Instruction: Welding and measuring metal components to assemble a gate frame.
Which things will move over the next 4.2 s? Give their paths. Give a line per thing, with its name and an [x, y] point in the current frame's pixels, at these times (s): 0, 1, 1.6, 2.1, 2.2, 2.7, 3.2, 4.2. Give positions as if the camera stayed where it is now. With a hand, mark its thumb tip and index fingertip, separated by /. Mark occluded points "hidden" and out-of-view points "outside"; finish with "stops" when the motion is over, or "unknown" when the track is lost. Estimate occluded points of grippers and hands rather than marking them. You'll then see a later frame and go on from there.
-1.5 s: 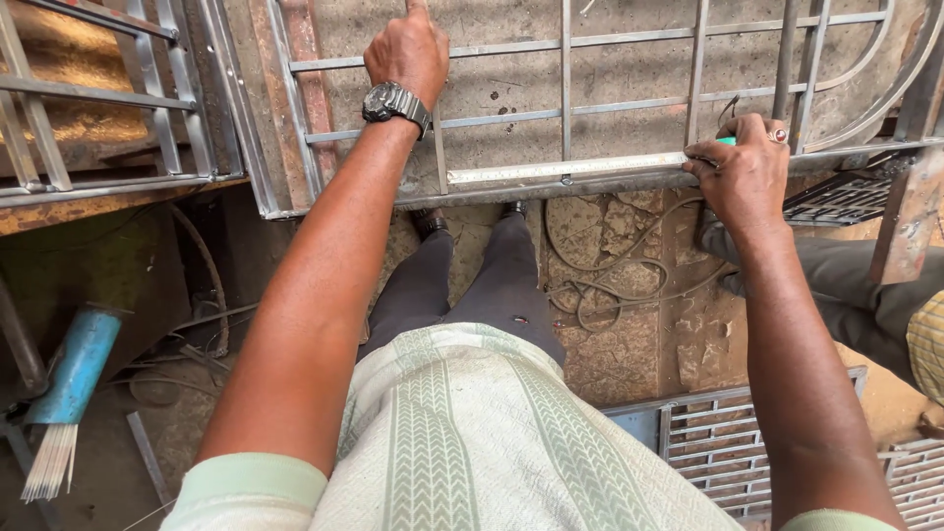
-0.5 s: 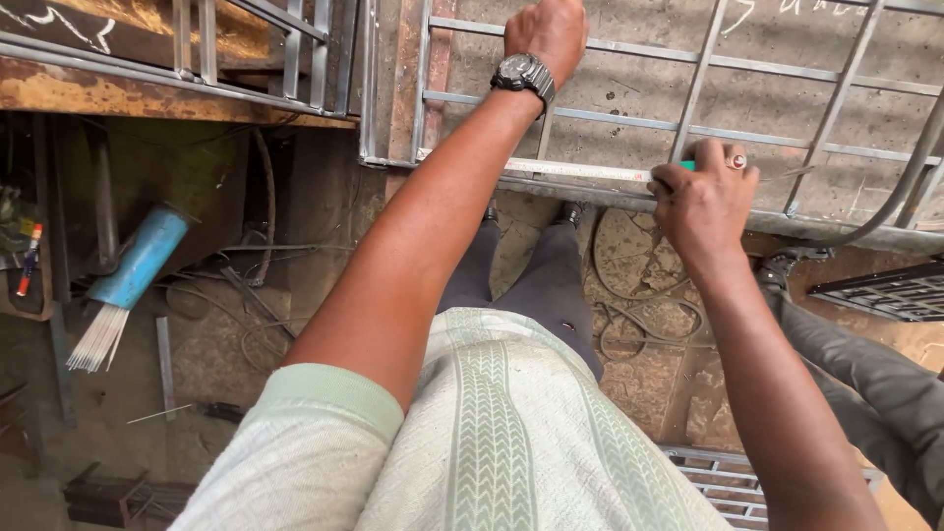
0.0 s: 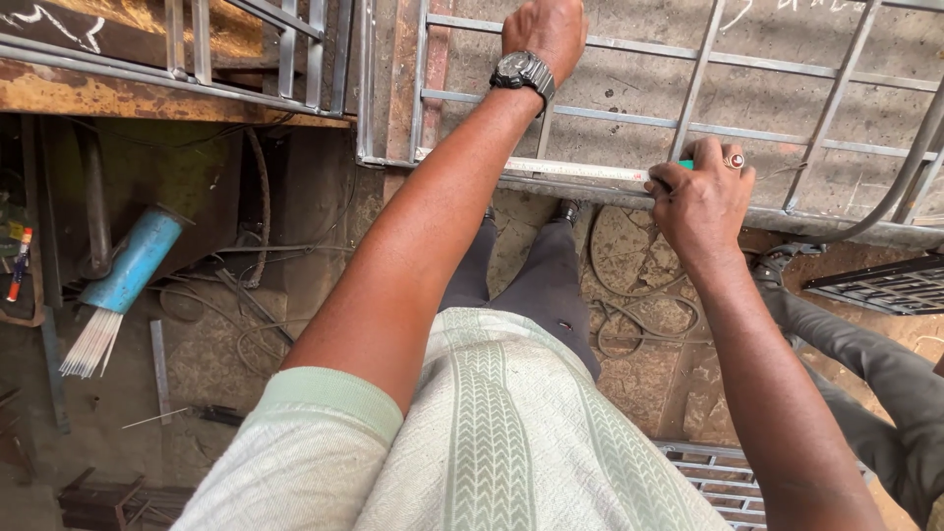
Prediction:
green and white tape measure: [683, 170] [670, 171] [666, 169] [817, 146] [901, 35] outside outside outside
left hand: [573, 10]/[566, 28] [570, 5]/outside [575, 5]/outside [590, 11]/outside [590, 11]/outside [588, 11]/outside [579, 8]/outside [576, 3]/outside
right hand: [651, 186]/[657, 179] [646, 188]/[654, 176] [642, 186]/[650, 174] [762, 171]/[776, 144] [819, 78]/[832, 56] outside outside [755, 14]/outside

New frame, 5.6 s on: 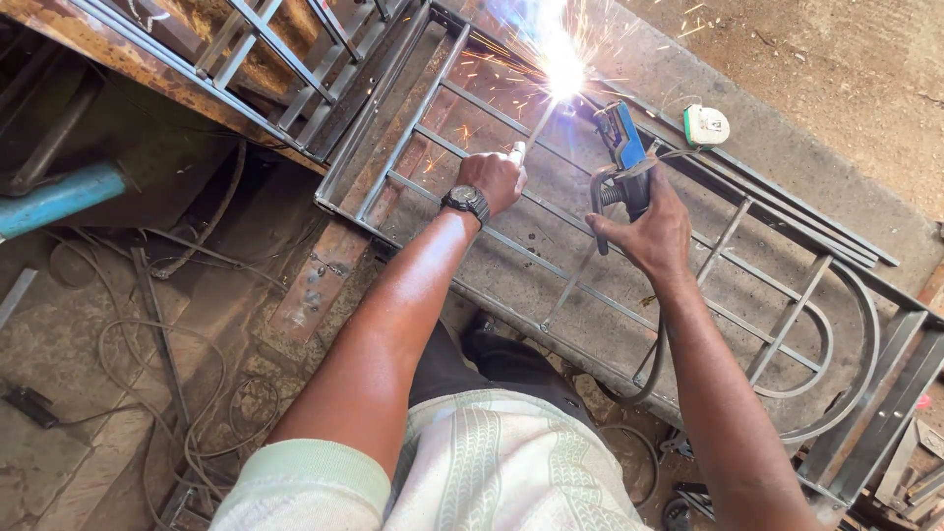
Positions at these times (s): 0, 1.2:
blue and black welding electrode holder: [628, 165] [647, 178]

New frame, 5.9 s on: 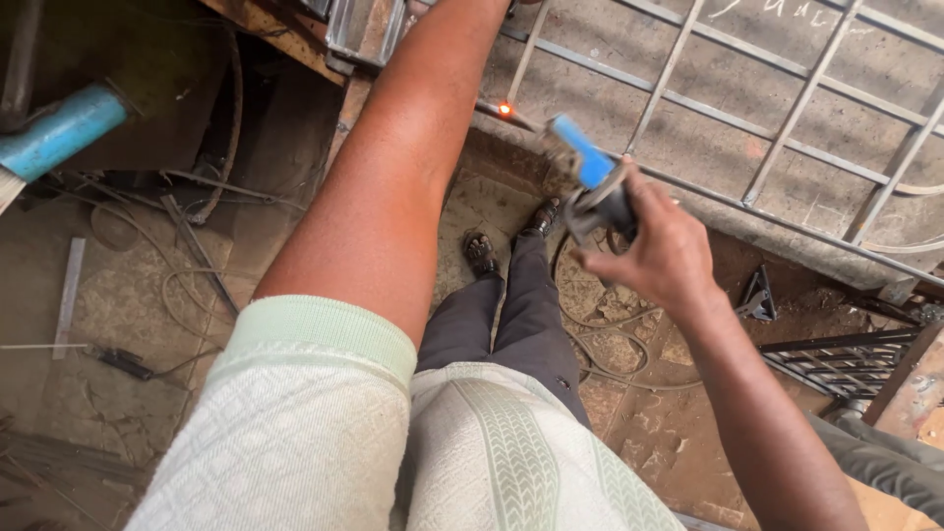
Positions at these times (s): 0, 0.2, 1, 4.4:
blue and black welding electrode holder: [596, 184] [626, 169] outside hidden
right hand: [581, 251]/[630, 159] [615, 230]/[639, 173] outside outside

